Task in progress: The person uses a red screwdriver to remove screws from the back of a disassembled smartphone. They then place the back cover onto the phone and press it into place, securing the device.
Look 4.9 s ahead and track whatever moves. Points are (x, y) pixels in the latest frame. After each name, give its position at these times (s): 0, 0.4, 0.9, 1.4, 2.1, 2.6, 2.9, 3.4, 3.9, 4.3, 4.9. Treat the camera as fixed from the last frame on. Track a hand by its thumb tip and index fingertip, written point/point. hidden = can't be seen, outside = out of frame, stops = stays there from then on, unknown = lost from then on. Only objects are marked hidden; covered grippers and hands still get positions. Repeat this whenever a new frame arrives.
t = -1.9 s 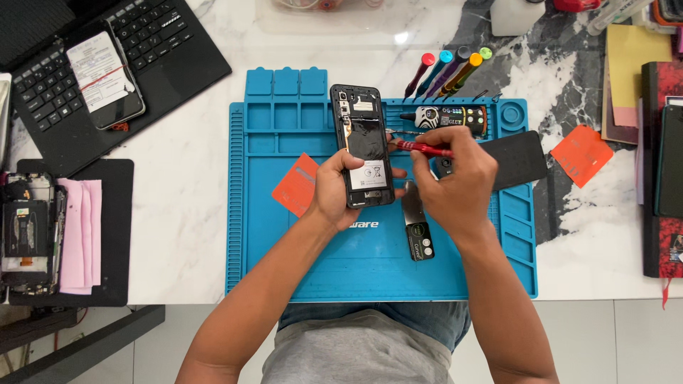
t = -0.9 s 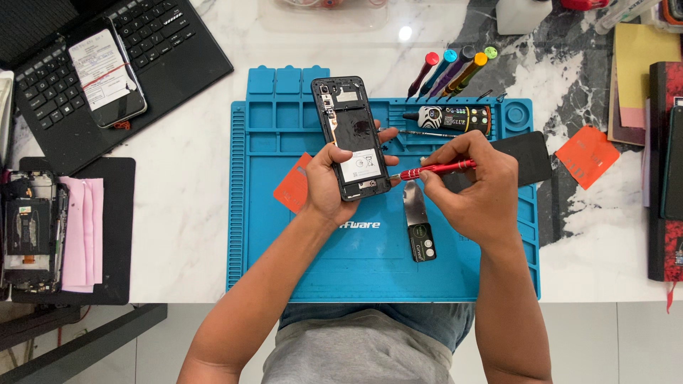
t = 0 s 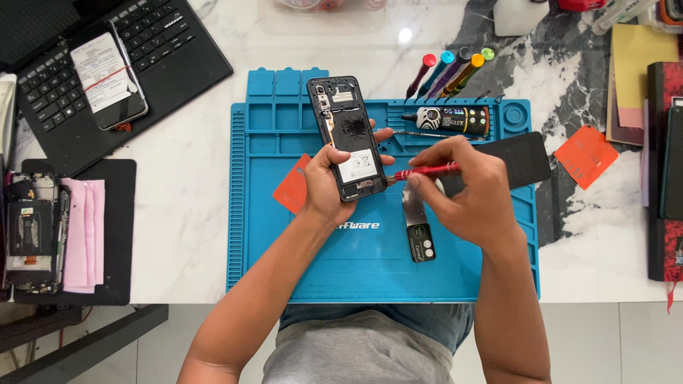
black smartphone with its back removed: (347, 139) (348, 139) (349, 140) (347, 138) (346, 139) (348, 139) (346, 138) (347, 138) (348, 138) (348, 139) (364, 146)
red precision screwdriver: (425, 172) (425, 174) (433, 168) (417, 180) (413, 186) (413, 186) (411, 185) (411, 186) (413, 185) (414, 182) (423, 149)
left hand: (346, 160)/(373, 120) (347, 161)/(374, 120) (348, 160)/(376, 119) (346, 158)/(374, 119) (347, 160)/(371, 123) (347, 159)/(372, 122) (348, 158)/(373, 120) (349, 158)/(375, 120) (350, 159)/(374, 120) (350, 160)/(374, 120) (363, 165)/(393, 134)
right hand: (410, 173)/(425, 163) (421, 183)/(424, 172) (421, 168)/(438, 156) (405, 182)/(417, 178) (407, 190)/(399, 175) (404, 193)/(403, 184) (405, 191)/(406, 183) (405, 190)/(409, 187) (411, 191)/(412, 188) (406, 193)/(412, 172) (419, 149)/(428, 140)

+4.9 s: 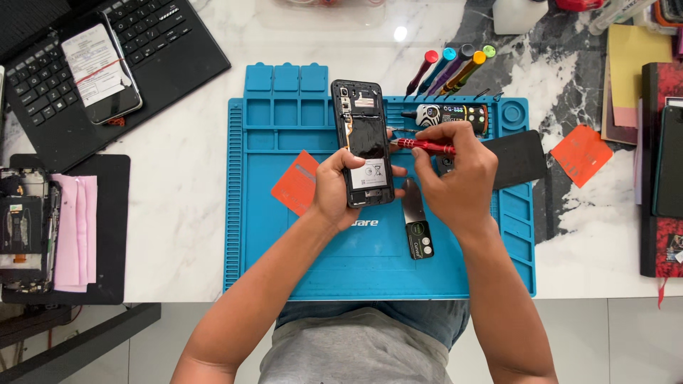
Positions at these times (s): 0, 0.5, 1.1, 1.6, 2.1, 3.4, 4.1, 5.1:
red precision screwdriver: (423, 146) (404, 187) (394, 194) (391, 203) (391, 201) (398, 199) (403, 195) (402, 191)
left hand: (362, 162)/(391, 131) (356, 157)/(386, 127) (359, 149)/(384, 129) (356, 148)/(388, 133) (358, 152)/(384, 131) (359, 147)/(391, 139) (361, 152)/(386, 131) (361, 155)/(384, 130)
right hand: (418, 145)/(427, 136) (387, 191)/(411, 180) (385, 194)/(395, 189) (386, 195)/(389, 195) (388, 199)/(380, 207) (393, 203)/(396, 199) (397, 197)/(405, 191) (393, 197)/(406, 183)

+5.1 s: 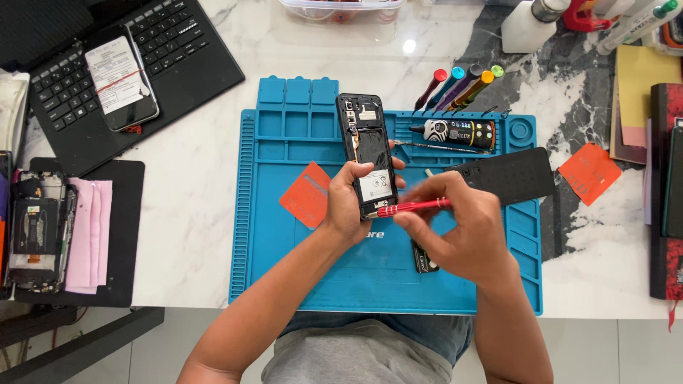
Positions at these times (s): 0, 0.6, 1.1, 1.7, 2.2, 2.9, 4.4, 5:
black smartphone with its back removed: (367, 156) (367, 155) (377, 157) (370, 152) (371, 149) (369, 149) (336, 147) (358, 153)
red precision screwdriver: (410, 207) (446, 188) (446, 163) (497, 166) (443, 216) (451, 226) stops
left hand: (370, 168)/(393, 144) (359, 152)/(396, 142) (367, 163)/(409, 145) (364, 159)/(399, 141) (343, 142)/(400, 138) (347, 143)/(393, 149) (298, 135)/(367, 122) (375, 171)/(357, 124)
right hand: (401, 211)/(415, 198) (430, 187)/(450, 182) (434, 159)/(448, 160) (501, 148)/(522, 154) (448, 223)/(460, 223) (401, 193)/(390, 189) (399, 153)/(398, 152) (374, 231)/(384, 227)

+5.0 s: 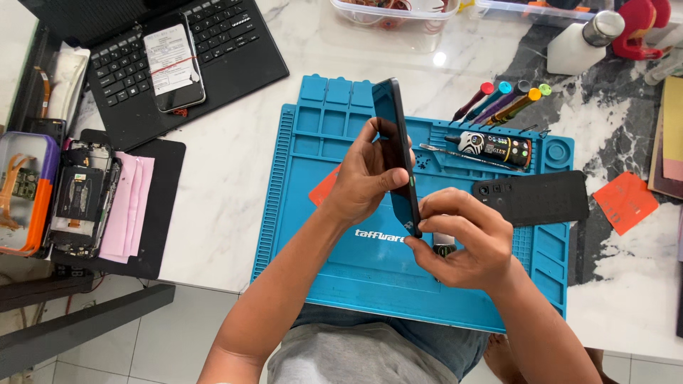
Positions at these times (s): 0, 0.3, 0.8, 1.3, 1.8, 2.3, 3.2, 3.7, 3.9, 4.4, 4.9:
black smartphone with its back removed: (398, 156) (422, 150) (451, 161) (448, 161) (423, 152) (361, 139) (400, 165) (394, 163) (398, 159) (397, 164) (396, 164)
small metal SIM ejector pin: hidden hidden hidden hidden hidden hidden hidden (591, 121) (545, 140) (421, 188) (428, 191)
left hand: (411, 175)/(397, 128) (404, 153)/(406, 125) (422, 187)/(437, 162) (409, 173)/(400, 145) (392, 146)/(398, 125) (351, 120)/(374, 120) (403, 141)/(401, 149) (398, 144)/(391, 141) (404, 142)/(398, 148) (411, 148)/(401, 151) (415, 153)/(397, 149)
right hand: (407, 233)/(418, 230) (429, 195)/(460, 173) (446, 172)/(470, 147) (456, 181)/(483, 150) (430, 180)/(433, 170) (557, 122)/(562, 130) (547, 126)/(542, 129) (595, 119)/(593, 120) (572, 119)/(590, 119) (420, 189)/(430, 189) (433, 192)/(437, 188)

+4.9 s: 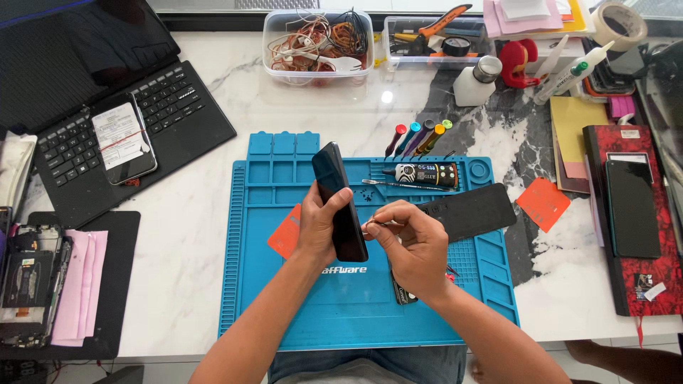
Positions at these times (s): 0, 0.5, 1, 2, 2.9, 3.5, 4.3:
small metal SIM ejector pin: (367, 223) (365, 227) (364, 226) (364, 223) (470, 151) (467, 151) hidden
right hand: (372, 223)/(374, 219) (371, 225)/(376, 224) (369, 224)/(376, 221) (366, 223)/(371, 228) (472, 153)/(476, 149) (469, 152)/(473, 152) (465, 158)/(465, 157)

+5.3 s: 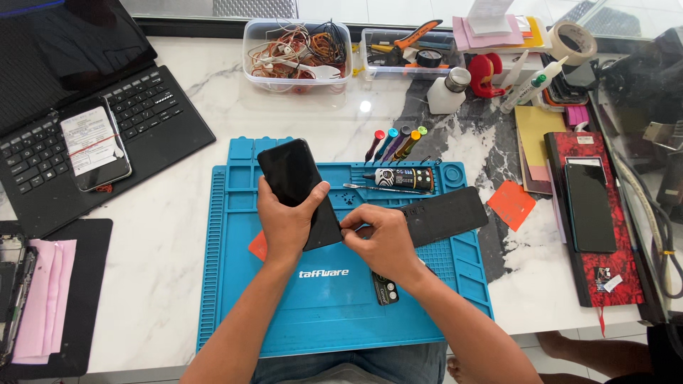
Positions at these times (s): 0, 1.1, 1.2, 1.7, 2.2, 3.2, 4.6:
black smartphone with its back removed: (301, 195) (318, 204) (319, 204) (309, 198) (308, 199) (304, 196) (285, 186)
small SIM card tray: hidden hidden hidden (340, 231) (341, 232) (341, 232) (329, 205)
left hand: (331, 182)/(290, 173) (347, 197)/(308, 185) (348, 196)/(311, 185) (338, 192)/(301, 182) (337, 192)/(299, 180) (333, 186)/(299, 178) (307, 169)/(285, 169)
right hand: (346, 229)/(341, 225) (350, 242)/(345, 225) (349, 245)/(346, 227) (343, 232)/(340, 228) (346, 231)/(337, 228) (337, 232)/(338, 225) (328, 199)/(327, 200)

